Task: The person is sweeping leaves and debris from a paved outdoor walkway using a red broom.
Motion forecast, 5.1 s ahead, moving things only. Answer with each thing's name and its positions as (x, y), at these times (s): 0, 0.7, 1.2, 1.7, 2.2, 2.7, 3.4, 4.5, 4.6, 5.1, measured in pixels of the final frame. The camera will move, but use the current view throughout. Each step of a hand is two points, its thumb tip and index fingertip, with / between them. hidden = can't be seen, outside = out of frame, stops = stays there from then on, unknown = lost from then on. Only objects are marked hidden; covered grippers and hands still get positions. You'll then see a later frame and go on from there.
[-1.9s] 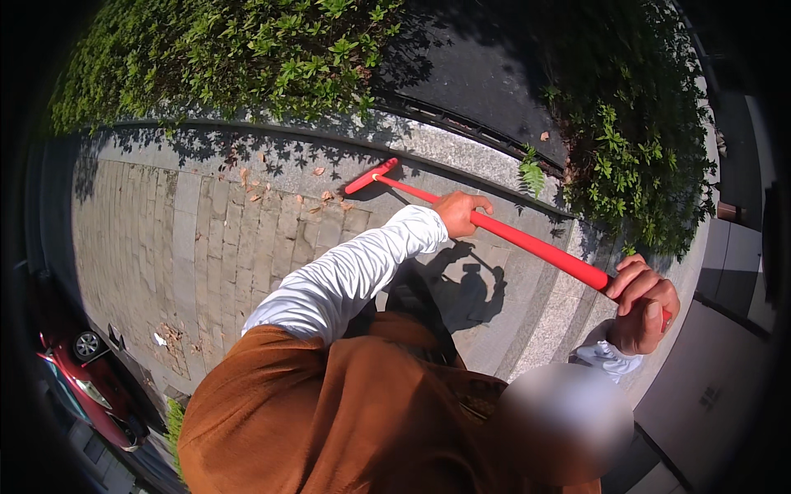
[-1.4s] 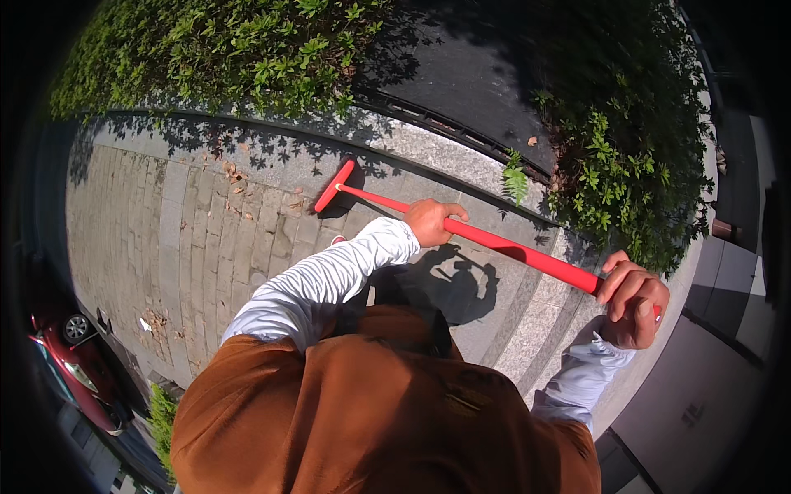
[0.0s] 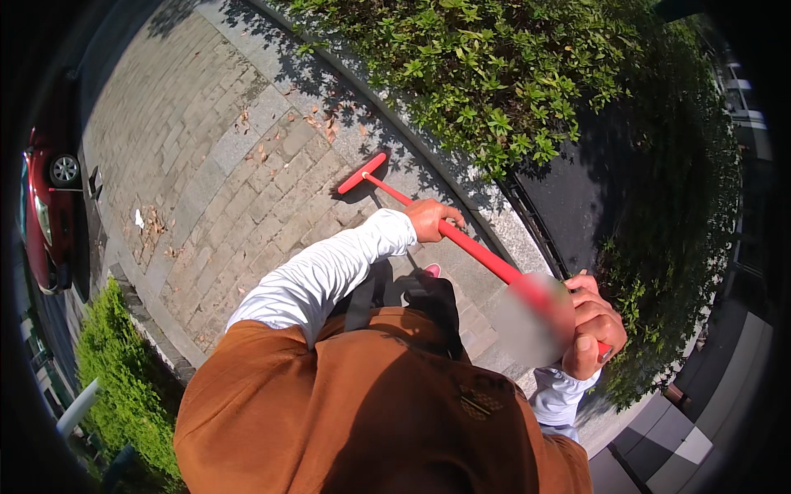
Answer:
red long-handled broom: (447, 230) (425, 124) (415, 70) outside outside outside outside (195, 19) (201, 25) outside
left hand: (449, 227)/(458, 224) (422, 147)/(434, 140) (416, 106)/(431, 100) (348, 45)/(365, 39) (303, 18)/(316, 12) outside outside (228, 43)/(219, 46) (233, 51)/(224, 54) outside
right hand: (574, 333)/(568, 332) (537, 141)/(535, 158) (538, 44)/(540, 67) outside outside outside unknown

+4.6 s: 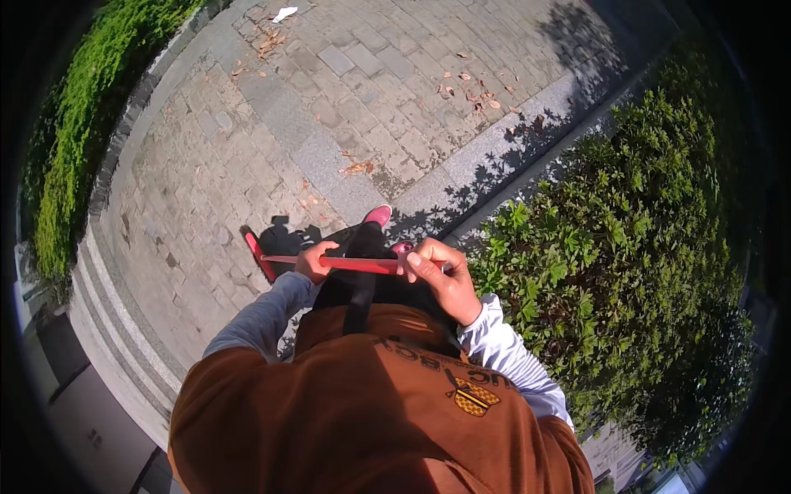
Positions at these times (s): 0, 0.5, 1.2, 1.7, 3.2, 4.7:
red long-handled broom: (340, 263) (421, 182) (327, 162) (410, 158) (169, 69) (145, 36)
left hand: (340, 260)/(342, 243) (453, 176)/(458, 164) (396, 165)/(402, 150) (433, 171)/(442, 157) (208, 81)/(208, 74) (181, 38)/(183, 34)
right hand: (426, 257)/(435, 275) (572, 403)/(585, 356) (212, 327)/(289, 281) (553, 125)/(565, 168) (149, 1)/outside unknown

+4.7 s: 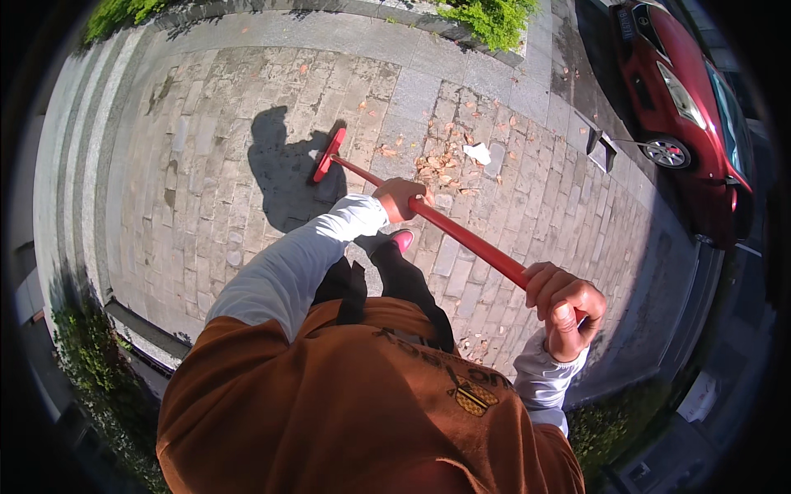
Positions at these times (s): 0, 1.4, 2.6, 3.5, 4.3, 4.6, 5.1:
red long-handled broom: (421, 209) (352, 50) outside outside outside (470, 23) (532, 71)
left hand: (426, 207)/(434, 203) (348, 80)/(351, 78) (396, 21)/(402, 19) (254, 4)/outside (349, 15)/(354, 14) (463, 75)/(474, 74) (507, 106)/(514, 109)
right hand: (559, 315)/(557, 318) (432, 35)/(440, 46) outside outside outside outside (615, 85)/(617, 106)

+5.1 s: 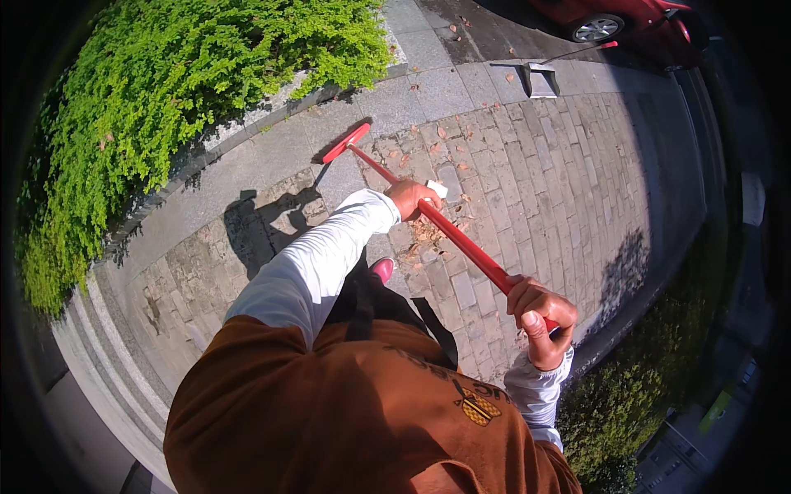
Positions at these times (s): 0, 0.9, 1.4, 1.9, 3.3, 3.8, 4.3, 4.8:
red long-handled broom: (430, 210) (436, 102) (523, 148) (534, 92) outside outside outside outside
left hand: (431, 211)/(439, 208) (435, 134)/(444, 126) (505, 185)/(518, 184) (511, 118)/(514, 121) outside outside (561, 13)/(567, 16) (563, 23)/(568, 27)
right hand: (523, 319)/(533, 327) (578, 119)/(592, 154) (648, 176)/(650, 209) (602, 115)/(611, 134) outside outside outside outside

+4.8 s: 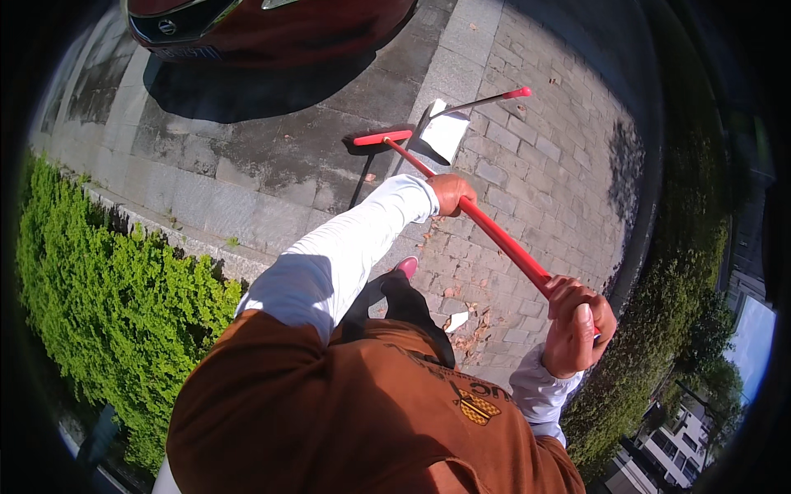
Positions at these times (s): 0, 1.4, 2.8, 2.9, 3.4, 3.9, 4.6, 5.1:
red long-handled broom: (468, 206) (501, 303) (435, 268) (381, 239) (515, 338) (275, 205) (146, 147) (101, 173)
left hand: (458, 210)/(470, 211) (467, 291)/(488, 284) (432, 262)/(442, 252) (374, 229)/(382, 220) (507, 325)/(521, 325) (326, 208)/(338, 186) (154, 157)/(157, 152) (114, 163)/(116, 160)
right hand: (586, 311)/(580, 329) (589, 382)/(592, 382) (544, 363)/(546, 370) (487, 331)/(494, 338) (579, 448)/(584, 441) (423, 419)/(480, 380) unknown

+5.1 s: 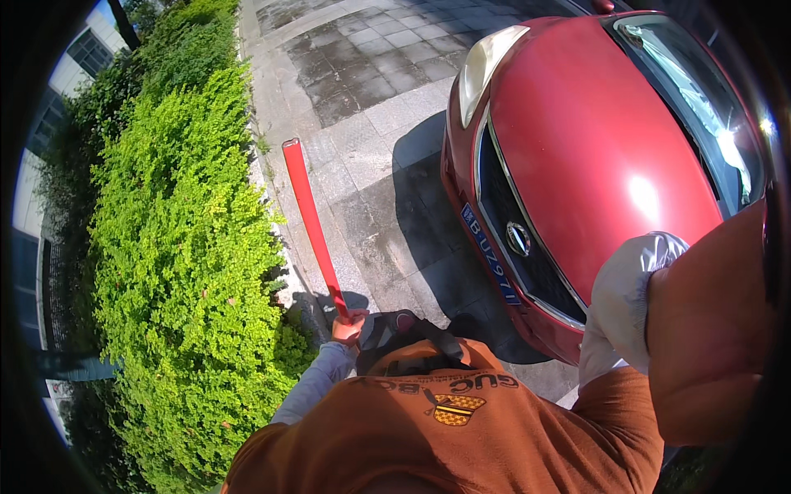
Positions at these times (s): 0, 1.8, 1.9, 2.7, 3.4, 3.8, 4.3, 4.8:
red long-handled broom: (336, 296) (380, 41) (380, 39) (350, 9) (336, 6) outside (314, 1) (291, 69)
left hand: (364, 316)/(368, 313) (394, 70)/(395, 69) (390, 68)/(392, 67) (364, 31)/(365, 30) (344, 24)/(342, 25) (350, 16)/(349, 15) (326, 14)/(326, 12) (304, 92)/(301, 91)
right hand: (634, 336)/(667, 206) outside outside outside outside outside outside (288, 22)/(287, 25)

